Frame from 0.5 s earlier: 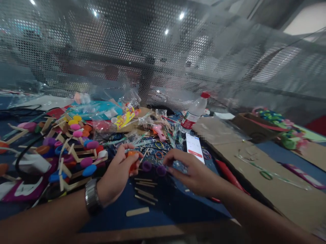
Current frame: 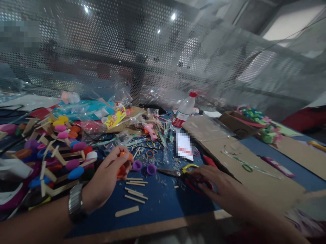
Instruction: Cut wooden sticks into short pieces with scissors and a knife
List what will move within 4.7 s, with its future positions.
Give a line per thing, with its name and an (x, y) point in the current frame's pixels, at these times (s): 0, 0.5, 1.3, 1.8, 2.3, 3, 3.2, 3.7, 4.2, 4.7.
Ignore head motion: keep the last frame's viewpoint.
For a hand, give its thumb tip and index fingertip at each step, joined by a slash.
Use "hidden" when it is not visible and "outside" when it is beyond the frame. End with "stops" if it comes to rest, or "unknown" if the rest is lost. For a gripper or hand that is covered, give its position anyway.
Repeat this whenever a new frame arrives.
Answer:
orange bottle cap: (126, 158) (132, 158) (135, 164) (126, 154) (128, 159) stops
orange bottle cap: (122, 173) (125, 162) (128, 167) (130, 170) stops
red utility knife: (209, 163) (212, 163) (191, 140) (155, 147) (145, 142) (145, 148) (144, 148) (144, 150) (141, 149) (139, 146)
left hand: (132, 153)/(128, 155) (141, 161)/(133, 148) (133, 168)/(139, 160) (130, 154)/(131, 150) (141, 168)/(136, 156) (142, 167)/(137, 160) (142, 166)/(137, 161) (140, 167)/(139, 160) (139, 168)/(139, 160) (143, 168)/(135, 153)
right hand: (202, 182)/(189, 175) (210, 166)/(209, 162) (195, 147)/(182, 135) (160, 162)/(150, 153) (161, 166)/(148, 159) (162, 168)/(148, 162) (161, 168)/(148, 162) (162, 169)/(147, 163) (160, 169)/(147, 163) (157, 171)/(150, 156)

